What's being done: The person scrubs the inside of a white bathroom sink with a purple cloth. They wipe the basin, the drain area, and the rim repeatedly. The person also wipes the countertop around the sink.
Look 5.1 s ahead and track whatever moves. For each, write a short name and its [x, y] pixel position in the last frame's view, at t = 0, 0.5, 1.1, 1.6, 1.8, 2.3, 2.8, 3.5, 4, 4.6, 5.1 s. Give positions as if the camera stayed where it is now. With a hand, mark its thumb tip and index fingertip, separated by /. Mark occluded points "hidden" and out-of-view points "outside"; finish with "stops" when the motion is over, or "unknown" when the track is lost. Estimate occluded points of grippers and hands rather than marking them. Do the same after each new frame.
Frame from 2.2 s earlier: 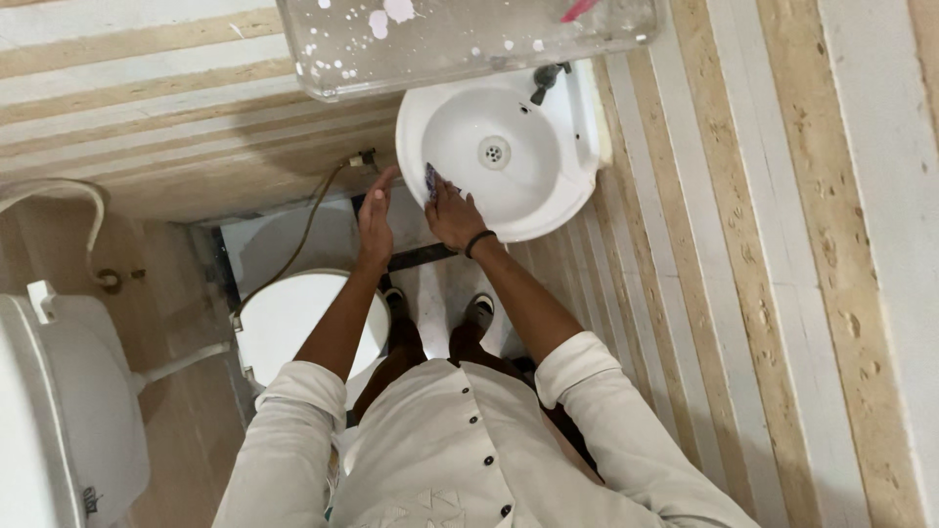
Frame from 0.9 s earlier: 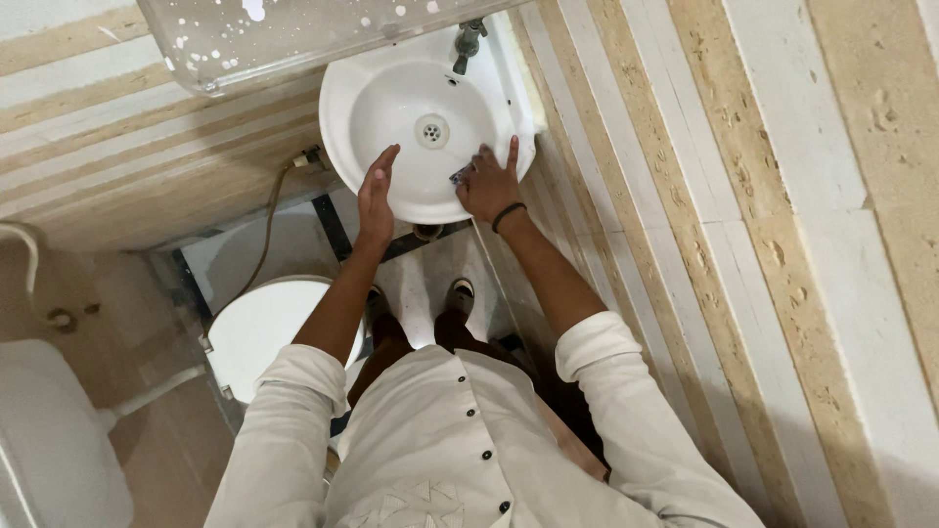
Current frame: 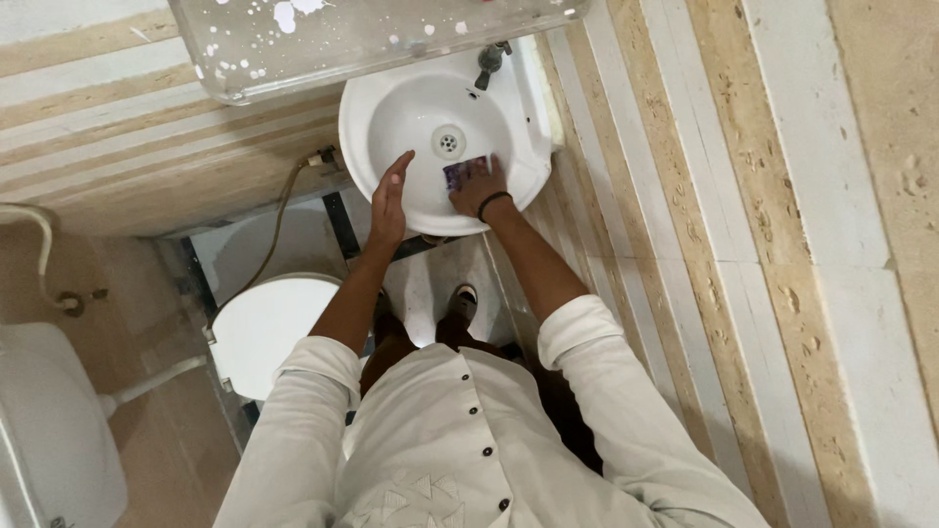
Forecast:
purple cloth: [462, 175] [451, 190] [441, 171] [457, 185] [465, 159] [441, 180] [456, 173] [452, 171] [445, 169] [449, 159] [447, 151]
left hand: [393, 174]/[408, 154] [393, 175]/[407, 156] [395, 176]/[411, 158] [394, 175]/[409, 157] [394, 174]/[409, 157] [395, 173]/[409, 155] [389, 175]/[403, 155] [380, 150]/[398, 131] [390, 160]/[405, 138] [387, 156]/[397, 134] [404, 159]/[410, 135]
right hand: [454, 193]/[465, 166] [466, 195]/[466, 197] [454, 191]/[442, 173] [462, 189]/[464, 186] [465, 177]/[469, 170] [453, 196]/[445, 193] [457, 184]/[458, 179] [457, 183]/[452, 168] [459, 187]/[451, 166] [455, 179]/[456, 148] [455, 176]/[448, 145]

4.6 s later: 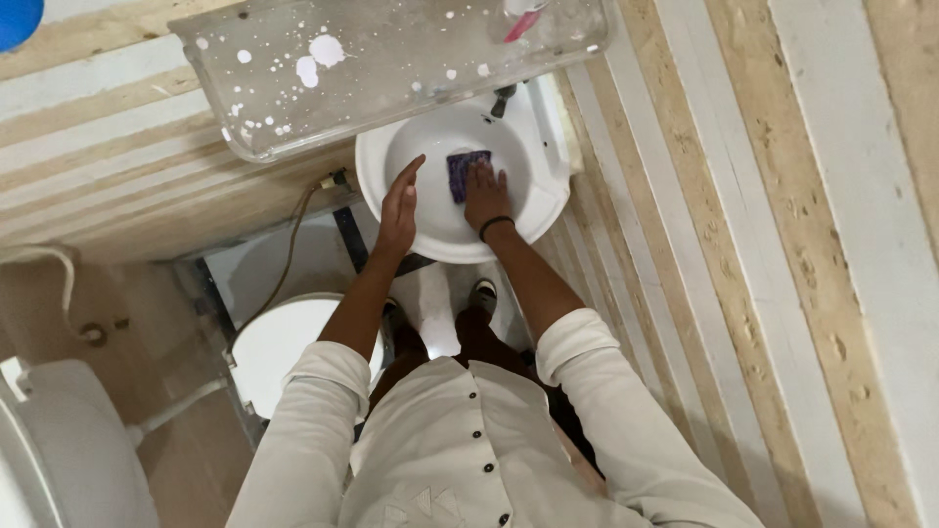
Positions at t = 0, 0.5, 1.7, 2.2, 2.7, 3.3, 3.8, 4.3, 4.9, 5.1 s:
purple cloth: [467, 173] [464, 165] [483, 172] [463, 155] [441, 196] [440, 158] [448, 181] [435, 177] [450, 149] [468, 143]
left hand: [411, 185]/[419, 159] [429, 187]/[432, 160] [432, 187]/[430, 156] [432, 196]/[432, 157] [427, 199]/[430, 156] [428, 196]/[426, 157] [423, 206]/[425, 156] stops
right hand: [474, 193]/[474, 161] [474, 190]/[466, 158] [480, 195]/[489, 160] [461, 184]/[458, 145] [462, 215]/[434, 196] [452, 184]/[429, 148] [458, 203]/[444, 181] [441, 202]/[428, 184] [460, 171]/[448, 152] [485, 174]/[476, 154]

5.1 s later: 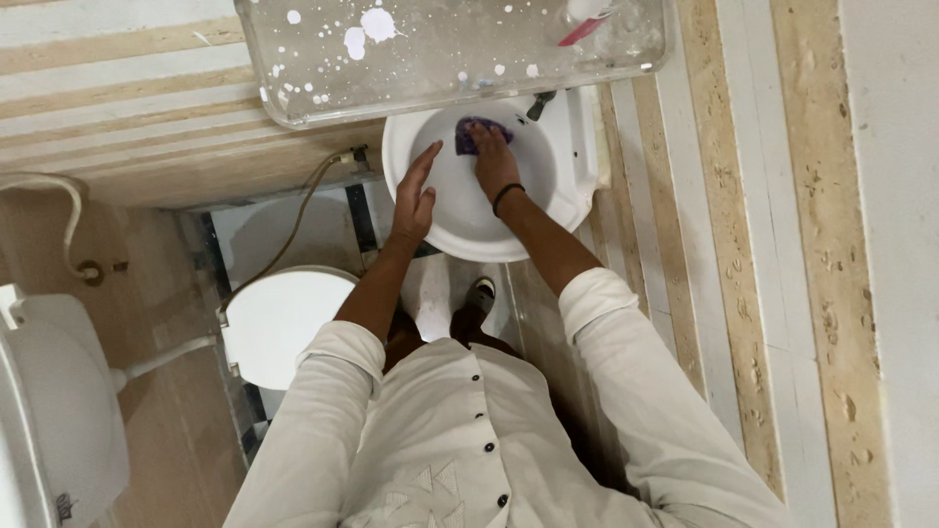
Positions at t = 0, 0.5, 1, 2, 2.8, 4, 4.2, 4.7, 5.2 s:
purple cloth: [477, 135] [501, 129] [511, 119] [485, 118] [516, 128] [529, 138] [524, 131] [516, 125] [517, 120]
left hand: [429, 193]/[437, 145] [426, 195]/[435, 144] [424, 197]/[431, 147] [442, 161]/[448, 131] [441, 163]/[451, 136] [451, 155]/[463, 128] [454, 151]/[466, 126] [458, 145]/[468, 119] [459, 144]/[467, 118]
right hand: [490, 169]/[484, 147] [516, 185]/[514, 148] [518, 164]/[519, 126] [499, 156]/[491, 118] [516, 174]/[517, 137] [481, 191]/[528, 145] [480, 187]/[524, 139] [482, 171]/[524, 118] [514, 158]/[527, 122]

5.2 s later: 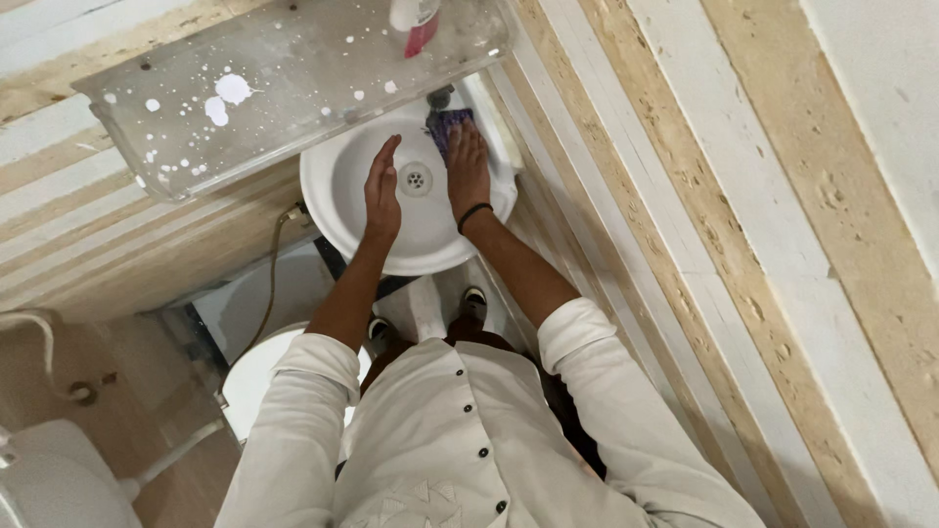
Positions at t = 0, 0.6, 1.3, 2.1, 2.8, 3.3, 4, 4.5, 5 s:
purple cloth: [449, 128] [460, 139] [473, 140] [462, 127] [453, 126] [448, 119] [446, 113] [461, 140] [465, 136]
right hand: [457, 164]/[458, 127] [460, 171]/[464, 141] [492, 146]/[485, 121] [466, 151]/[466, 134] [463, 144]/[465, 126] [459, 139]/[458, 112] [460, 125]/[461, 119] [466, 182]/[465, 152] [470, 173]/[467, 142]

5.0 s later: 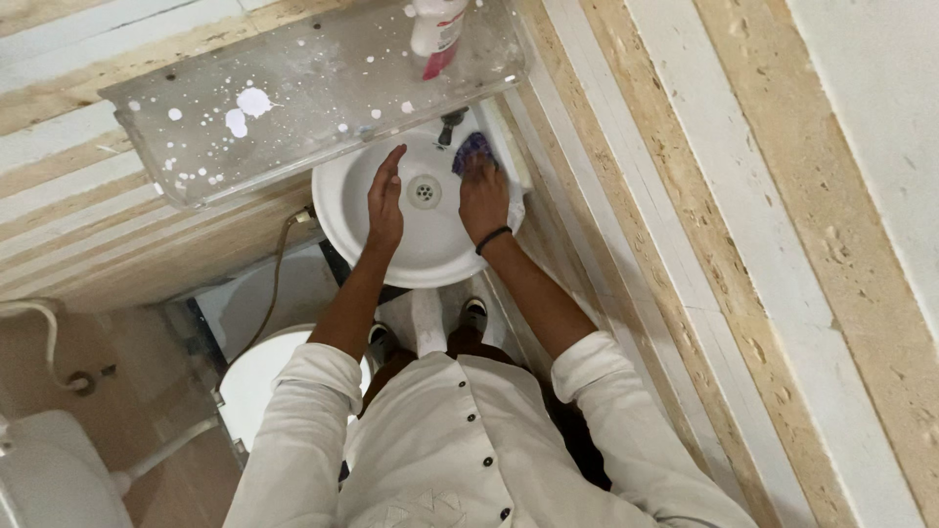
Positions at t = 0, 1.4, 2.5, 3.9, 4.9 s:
purple cloth: [471, 151] [473, 158] [471, 135] [446, 138] [426, 141]
left hand: [396, 173]/[400, 147] [398, 184]/[401, 157] [388, 181]/[390, 153] [353, 199]/[352, 174] [357, 197]/[354, 169]
right hand: [474, 187]/[474, 157] [475, 199]/[475, 167] [463, 174]/[465, 148] [437, 160]/[431, 131] [431, 163]/[421, 132]

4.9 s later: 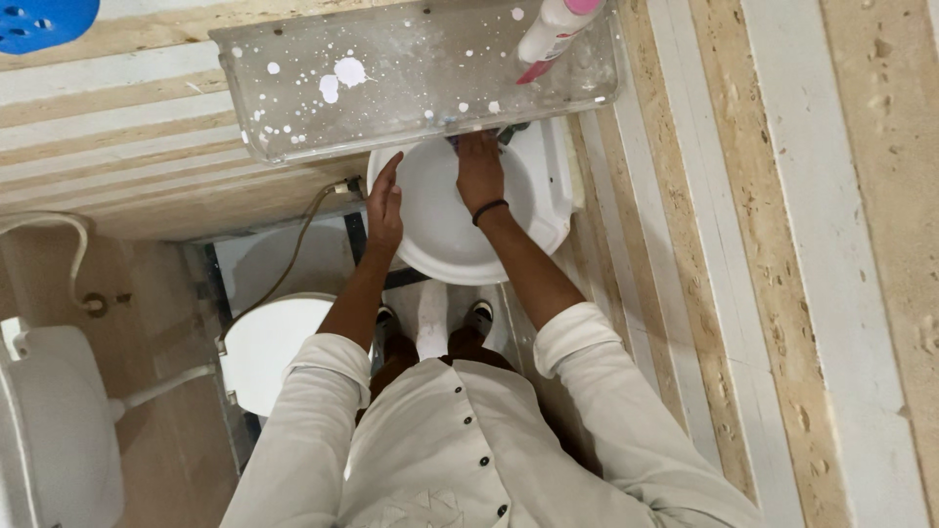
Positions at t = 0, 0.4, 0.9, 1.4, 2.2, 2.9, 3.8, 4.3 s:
purple cloth: [469, 139] [475, 138] [460, 141] [450, 140] [445, 144] [458, 143] [407, 154] [403, 152]
left hand: [395, 185]/[398, 156] [396, 184]/[397, 155] [397, 187]/[397, 156] [396, 186]/[397, 156] [397, 189]/[398, 158] [398, 189]/[397, 159] [400, 194]/[395, 159] [378, 193]/[377, 163]
right hand: [471, 162]/[466, 130] [477, 162]/[478, 126] [476, 165]/[468, 131] [460, 167]/[448, 131] [458, 169]/[447, 134] [454, 167]/[451, 136] [416, 167]/[403, 149] [410, 175]/[384, 150]

